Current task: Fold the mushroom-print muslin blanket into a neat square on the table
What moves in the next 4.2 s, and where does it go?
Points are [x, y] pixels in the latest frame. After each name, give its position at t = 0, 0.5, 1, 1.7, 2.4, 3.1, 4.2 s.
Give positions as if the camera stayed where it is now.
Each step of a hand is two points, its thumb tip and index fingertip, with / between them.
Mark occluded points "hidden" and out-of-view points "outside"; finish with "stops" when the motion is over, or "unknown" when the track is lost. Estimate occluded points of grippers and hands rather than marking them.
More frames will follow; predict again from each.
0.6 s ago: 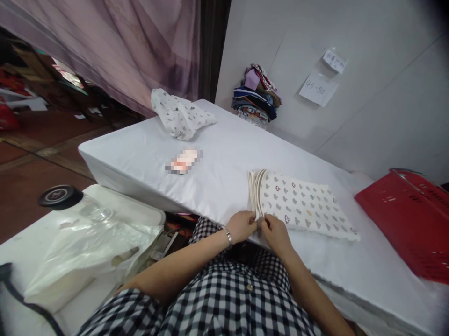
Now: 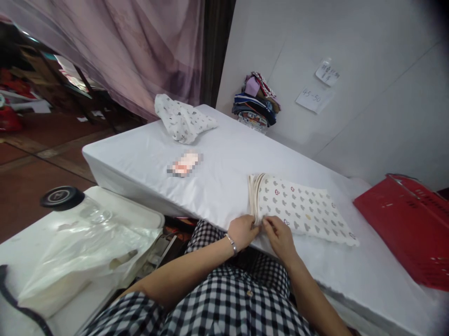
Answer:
mushroom-print muslin blanket: [300, 208] [303, 208] [299, 206] [298, 206] [301, 208] [299, 209] [260, 200]
left hand: [258, 227]/[253, 228] [260, 226]/[253, 230] [259, 227]/[254, 230] [258, 225]/[253, 230] [258, 225]/[254, 229] [260, 210]/[250, 201] [218, 176]/[212, 167]
right hand: [266, 221]/[263, 221] [271, 190]/[269, 185] [259, 176]/[259, 171] [260, 179]/[262, 173] [256, 182]/[258, 175] [281, 200]/[284, 192] [263, 210]/[262, 199]

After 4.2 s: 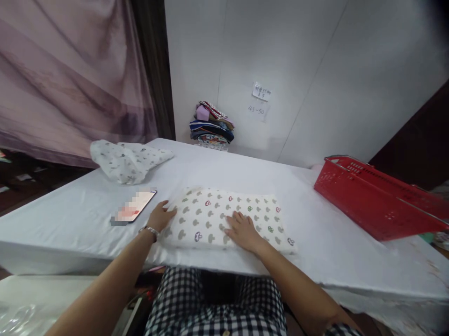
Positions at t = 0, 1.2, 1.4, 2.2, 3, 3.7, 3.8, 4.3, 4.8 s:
left hand: [176, 210]/[169, 201] [194, 219]/[188, 206] [194, 219]/[187, 206] [196, 218]/[189, 206] [220, 238]/[216, 219] [214, 240]/[212, 223] [208, 234]/[205, 218] [204, 212]/[197, 200] unknown
right hand: [227, 230]/[227, 217] [274, 196]/[273, 200] [274, 197]/[274, 202] [265, 217]/[269, 208] [230, 254]/[231, 229] [226, 260]/[224, 237] unknown

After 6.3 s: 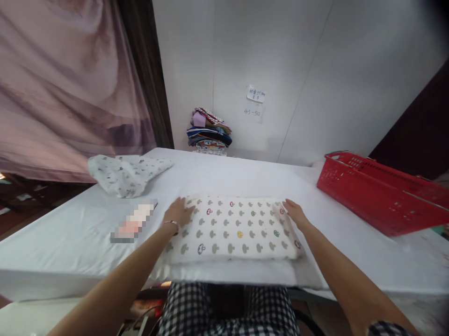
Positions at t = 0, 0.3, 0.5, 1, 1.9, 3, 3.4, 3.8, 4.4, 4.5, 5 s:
mushroom-print muslin blanket: [233, 227] [234, 227] [233, 229] [234, 230] [227, 226] [195, 231] [200, 236] stops
left hand: [194, 206]/[185, 198] [183, 216]/[174, 212] [185, 217]/[176, 218] [179, 221]/[177, 226] [222, 203]/[233, 205] [164, 220]/[177, 227] [172, 244]/[168, 233] [166, 246]/[168, 237] [167, 247]/[163, 256] [167, 246]/[162, 256] [160, 248]/[160, 263]
right hand: [281, 202]/[283, 199] [287, 221]/[287, 226] [286, 227]/[287, 233] [286, 220]/[282, 217] [247, 200]/[245, 193] [168, 236]/[171, 227] [196, 219]/[194, 208] [194, 217]/[195, 205] [191, 199]/[188, 199] [190, 196]/[190, 198] [186, 194]/[185, 195]

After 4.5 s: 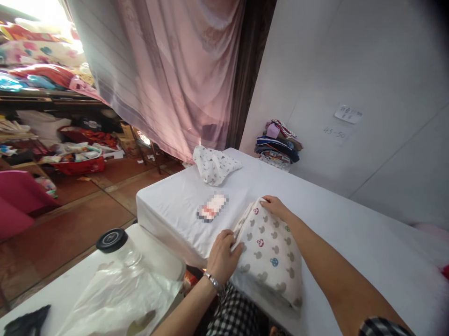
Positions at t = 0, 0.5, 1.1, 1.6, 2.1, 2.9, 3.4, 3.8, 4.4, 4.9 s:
mushroom-print muslin blanket: [267, 249] [267, 248] [266, 249] [267, 243] [312, 245] [327, 265] [325, 265] [327, 265] [337, 269] [339, 274]
left hand: [241, 244]/[236, 250] [236, 242]/[231, 255] [234, 240]/[230, 252] [246, 227]/[237, 224] [284, 236]/[280, 241] [309, 269]/[297, 266] [310, 270]/[296, 263] [310, 268]/[300, 267] [311, 254]/[312, 268] [311, 286]/[310, 287]
right hand: [262, 203]/[260, 204] [258, 198]/[255, 199] [262, 206]/[262, 198] [301, 246]/[302, 242] [343, 248]/[342, 233] [295, 233]/[297, 222] [292, 232]/[293, 220] [318, 250]/[309, 239] [335, 310]/[342, 280] [330, 313]/[331, 285]

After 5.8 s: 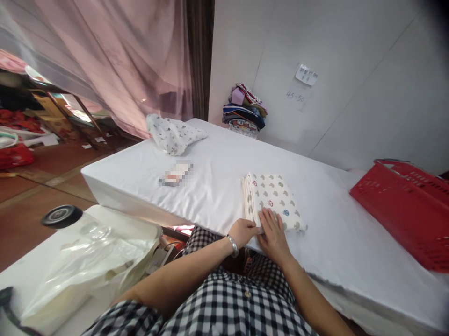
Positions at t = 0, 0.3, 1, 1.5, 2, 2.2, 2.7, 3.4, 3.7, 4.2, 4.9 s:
left hand: [260, 229]/[253, 237] [261, 213]/[252, 224] [258, 205]/[254, 209] [261, 201]/[252, 198] [264, 193]/[264, 197] [262, 185]/[262, 188] [251, 174]/[248, 174] [275, 194]/[272, 184] [268, 197]/[266, 189] [255, 193]/[252, 182] [247, 195]/[241, 183]
right hand: [260, 232]/[259, 213] [269, 231]/[273, 211] [283, 235]/[286, 218] [286, 237]/[291, 220] [285, 237]/[290, 221] unknown

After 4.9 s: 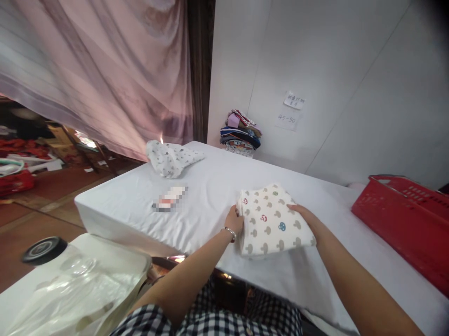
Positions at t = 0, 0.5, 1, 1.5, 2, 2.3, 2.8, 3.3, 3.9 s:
mushroom-print muslin blanket: [274, 220] [277, 178] [257, 217] [252, 227] [252, 226] [251, 228] stops
left hand: [243, 218]/[237, 205] [242, 216]/[238, 213] [222, 213]/[217, 205] [223, 208]/[219, 203] [225, 204]/[224, 203] [224, 206]/[222, 205] [225, 203]/[223, 208] [231, 205]/[229, 198] [244, 228]/[244, 213]
right hand: [287, 208]/[279, 209] [273, 175]/[269, 165] [247, 234]/[236, 219] [280, 241]/[279, 233] [271, 252]/[281, 234] [266, 260]/[273, 243] [284, 237]/[297, 230] [287, 242]/[299, 230] [264, 235]/[270, 222]

